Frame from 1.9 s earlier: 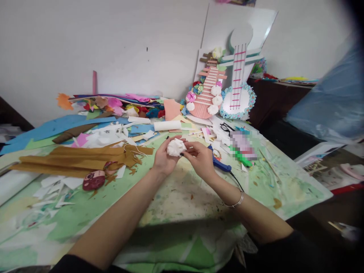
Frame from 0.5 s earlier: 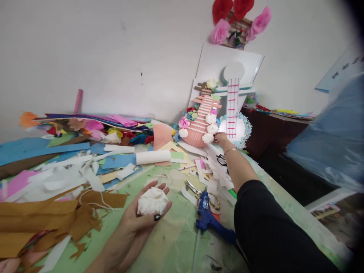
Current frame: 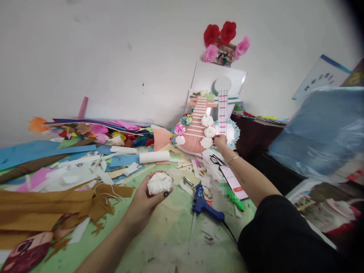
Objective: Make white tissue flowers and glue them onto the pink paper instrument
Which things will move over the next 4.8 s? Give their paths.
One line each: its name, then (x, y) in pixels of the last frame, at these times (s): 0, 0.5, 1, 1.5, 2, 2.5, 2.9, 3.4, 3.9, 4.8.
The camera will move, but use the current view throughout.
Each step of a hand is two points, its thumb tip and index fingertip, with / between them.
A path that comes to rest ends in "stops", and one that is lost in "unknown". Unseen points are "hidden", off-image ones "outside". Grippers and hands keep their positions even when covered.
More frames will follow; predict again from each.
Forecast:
white tissue flower: (160, 184) (154, 182) (161, 183) (163, 185) (161, 179) (162, 176) (159, 176) (165, 141) (166, 141) (169, 139)
pink paper instrument: (195, 130) (158, 150) (158, 159) (161, 165) (157, 163) (156, 161) (156, 161) (156, 176) (157, 177) (158, 171)
left hand: (171, 191)/(163, 173) (166, 191)/(158, 168) (166, 190)/(160, 170) (166, 191)/(163, 171) (163, 185)/(158, 169) (163, 182)/(159, 164) (158, 183)/(157, 167) (157, 147)/(163, 129) (161, 149)/(166, 130) (165, 139)/(167, 129)
right hand: (211, 134)/(212, 135) (186, 165)/(185, 164) (183, 180)/(184, 177) (187, 182)/(185, 179) (187, 185)/(184, 180) (186, 185)/(183, 181) (186, 185)/(183, 181) (183, 179)/(182, 180) (182, 177)/(182, 178) (182, 177)/(181, 175)

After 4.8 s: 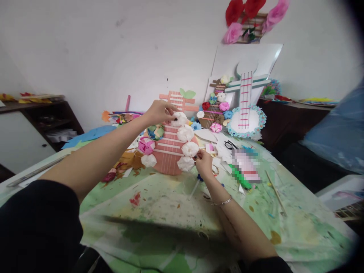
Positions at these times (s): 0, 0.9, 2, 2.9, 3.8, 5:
white tissue flower: (179, 119) (180, 120) (180, 119) (169, 137) (174, 168) (175, 169)
left hand: (175, 118)/(178, 111) (176, 118)/(180, 112) (178, 119)/(181, 112) (170, 142)/(169, 136) (171, 167)/(169, 167) (172, 167)/(170, 167)

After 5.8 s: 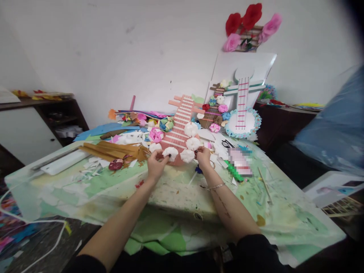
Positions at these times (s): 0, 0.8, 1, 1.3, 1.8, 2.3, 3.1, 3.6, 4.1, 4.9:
white tissue flower: (170, 154) (177, 117) (173, 123) (177, 136) (183, 158) (183, 158) (186, 160) (182, 152) (184, 157) (188, 166)
pink paper instrument: (177, 135) (165, 141) (162, 147) (158, 159) (154, 171) (156, 175) stops
blue hot glue gun: (198, 170) (198, 170) (198, 170) (198, 170) (198, 170) (198, 170) (209, 160) (213, 155) (222, 151) (216, 142)
left hand: (169, 152)/(166, 151) (177, 114)/(173, 114) (173, 120)/(171, 118) (171, 133)/(174, 129) (182, 145)/(184, 141) (188, 137)/(189, 135) (194, 162)/(188, 159) (189, 145)/(192, 146) unknown
right hand: (193, 146)/(194, 145) (186, 147)/(186, 147) (184, 152)/(183, 153) (178, 172)/(181, 172) (152, 200)/(155, 198) (213, 177)/(215, 172) (213, 177)/(216, 174) (222, 175)/(227, 171) (233, 171)/(237, 166) (227, 150)/(227, 150)

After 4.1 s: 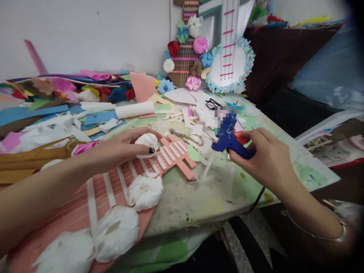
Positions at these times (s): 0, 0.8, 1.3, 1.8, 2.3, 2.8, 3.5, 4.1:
white tissue flower: (153, 146) (164, 156) (166, 160) (161, 161) (163, 161) (161, 165) (161, 163) (157, 167)
blue hot glue gun: (229, 138) (220, 110) (214, 115) (212, 117) (210, 117) (212, 117) (212, 117) (215, 119)
right hand: (233, 149)/(238, 141) (220, 116)/(219, 118) (217, 121)/(214, 122) (214, 123)/(213, 125) (213, 124)/(211, 126) (214, 123)/(212, 126) (214, 123)/(211, 125) (218, 124)/(212, 123)

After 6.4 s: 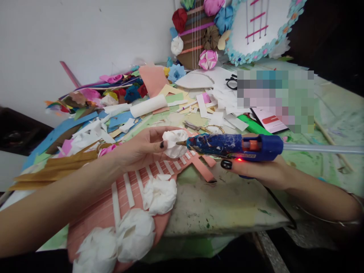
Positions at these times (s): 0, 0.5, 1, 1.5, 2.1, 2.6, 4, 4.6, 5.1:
white tissue flower: (175, 143) (172, 143) (166, 135) (176, 139) (175, 143) (177, 143) (172, 135) (169, 135) (171, 142)
blue hot glue gun: (239, 146) (237, 138) (234, 141) (235, 145) (236, 137) (239, 143) (232, 143) (235, 139) (240, 137)
left hand: (172, 144)/(183, 131) (166, 145)/(176, 129) (162, 137)/(167, 123) (173, 141)/(176, 126) (170, 149)/(175, 129) (173, 147)/(178, 130) (170, 139)/(171, 123) (164, 139)/(166, 128) (164, 147)/(172, 128)
right hand: (221, 165)/(225, 169) (220, 157)/(225, 164) (219, 161)/(230, 164) (220, 164)/(217, 163) (221, 155)/(225, 164) (220, 162)/(236, 167) (221, 162)/(228, 171) (220, 158)/(228, 163) (221, 155)/(228, 163)

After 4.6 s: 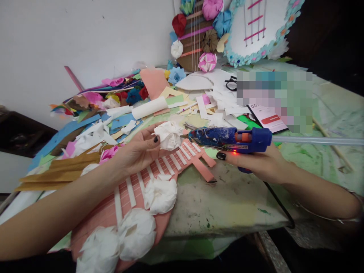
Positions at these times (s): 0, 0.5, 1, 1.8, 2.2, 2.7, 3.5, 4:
white tissue flower: (169, 136) (171, 143) (173, 145) (173, 141) (173, 142) (172, 140) (162, 149) (167, 161)
blue hot glue gun: (233, 139) (238, 137) (236, 139) (232, 150) (233, 145) (235, 142) (253, 125) (252, 126)
left hand: (164, 140)/(166, 129) (164, 148)/(172, 129) (165, 149)/(173, 133) (169, 145)/(173, 131) (169, 145)/(173, 133) (167, 145)/(167, 137) (159, 154)/(164, 140) (165, 164)/(173, 155)
right hand: (219, 158)/(226, 162) (220, 155)/(226, 163) (219, 159)/(226, 162) (218, 171)/(212, 167) (219, 166)/(218, 166) (218, 166)/(224, 166) (231, 141)/(233, 144) (231, 142)/(232, 143)

